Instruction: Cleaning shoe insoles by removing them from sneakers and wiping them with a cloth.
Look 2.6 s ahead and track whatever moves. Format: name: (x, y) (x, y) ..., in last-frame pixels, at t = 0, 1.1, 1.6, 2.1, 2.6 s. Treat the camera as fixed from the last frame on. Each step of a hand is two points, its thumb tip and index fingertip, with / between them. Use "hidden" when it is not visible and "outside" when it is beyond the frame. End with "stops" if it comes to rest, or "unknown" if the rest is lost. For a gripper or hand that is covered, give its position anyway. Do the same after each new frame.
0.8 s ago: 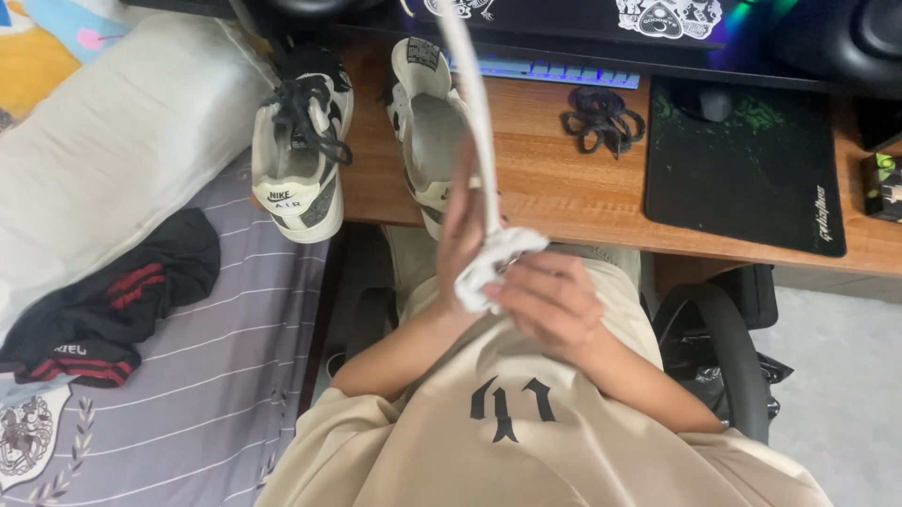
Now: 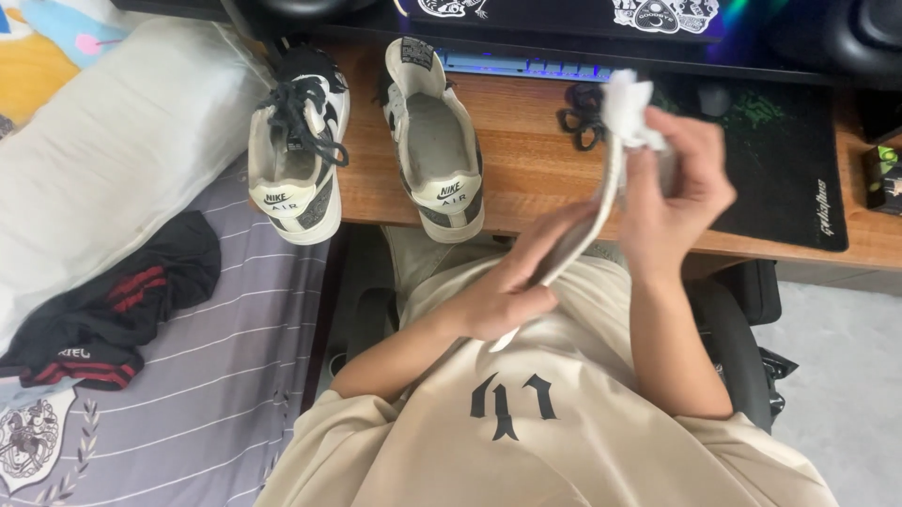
beige shoe insole: (599, 218) (473, 141) (473, 127) (518, 161) (559, 157)
white cleaning wipe: (630, 113) (577, 178) (585, 248) (606, 222) (628, 196)
left hand: (555, 296)/(594, 207) (500, 246)/(511, 198) (502, 188)/(428, 117) (534, 204)/(525, 153) (458, 222)/(452, 168)
right hand: (640, 138)/(650, 114) (576, 180)/(580, 155) (597, 247)/(591, 220) (580, 214)/(586, 204) (604, 184)/(622, 203)

